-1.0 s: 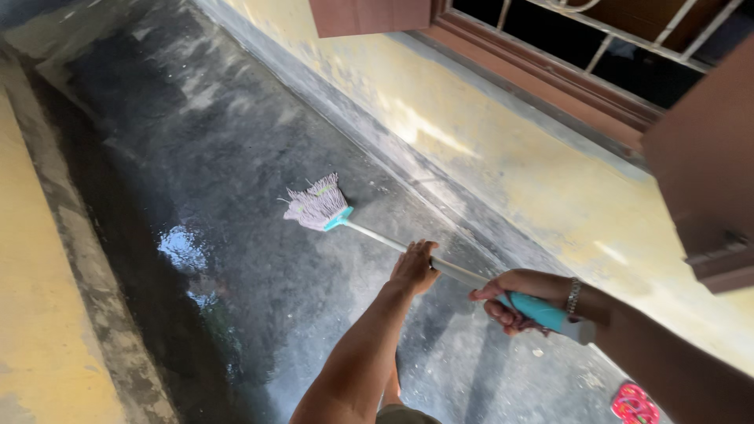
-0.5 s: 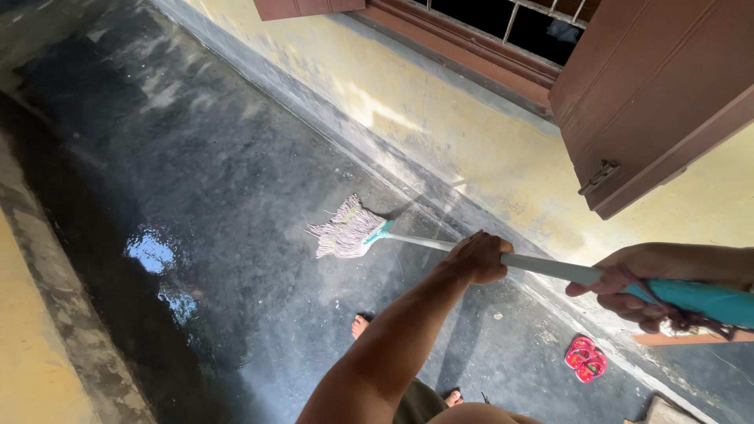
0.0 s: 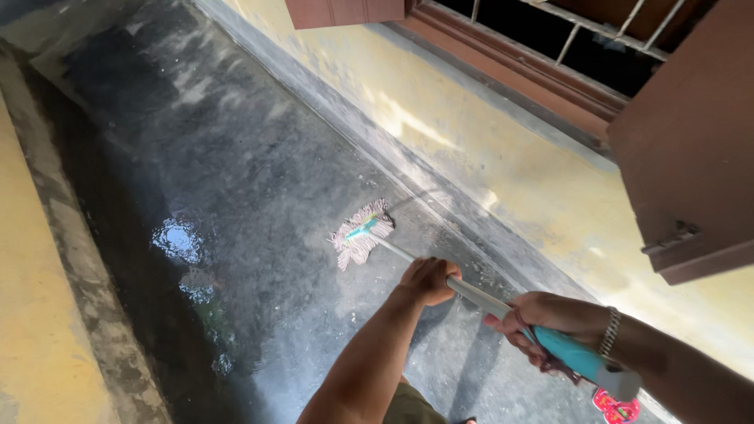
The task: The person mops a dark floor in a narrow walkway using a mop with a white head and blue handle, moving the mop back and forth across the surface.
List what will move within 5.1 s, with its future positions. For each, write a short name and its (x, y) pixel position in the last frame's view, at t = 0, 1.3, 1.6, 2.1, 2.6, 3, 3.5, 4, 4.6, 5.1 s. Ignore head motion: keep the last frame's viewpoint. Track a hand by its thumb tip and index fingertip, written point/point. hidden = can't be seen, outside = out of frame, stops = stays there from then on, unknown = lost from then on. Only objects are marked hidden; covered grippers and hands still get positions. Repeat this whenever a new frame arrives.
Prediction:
mop with white string head and blue grip: (408, 256) (341, 183) (425, 220) (530, 275) (486, 263) (417, 214) (367, 163) (342, 116) (289, 43) (294, 52)
left hand: (450, 285)/(456, 281) (380, 240)/(364, 203) (475, 272)/(447, 230) (575, 305)/(577, 302) (512, 282)/(514, 280) (448, 249)/(442, 213) (386, 240)/(373, 207) (344, 222)/(328, 207) (325, 179)/(314, 179) (272, 107)/(259, 105)
right hand: (496, 323)/(498, 339) (388, 221)/(397, 229) (481, 272)/(500, 287) (743, 378)/(720, 383) (585, 359)/(570, 359) (482, 287)/(482, 292) (395, 210)/(406, 200) (360, 136)/(371, 131) (295, 4)/(292, 29) (286, 30)/(282, 37)

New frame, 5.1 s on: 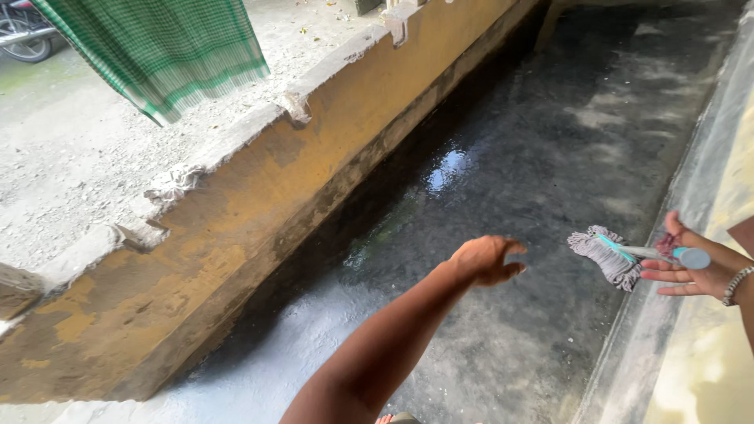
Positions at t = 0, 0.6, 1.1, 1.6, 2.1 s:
mop with white string head and blue grip: (642, 252) (619, 246) (542, 251) (494, 229) (506, 294)
left hand: (523, 269)/(521, 249) (537, 261)/(537, 238) (534, 298)/(527, 257) (486, 271)/(483, 240) (500, 313)/(539, 282)
right hand: (670, 232)/(656, 228) (642, 243)/(640, 246) (536, 238)/(529, 245) (492, 218)/(484, 221) (492, 306)/(492, 312)

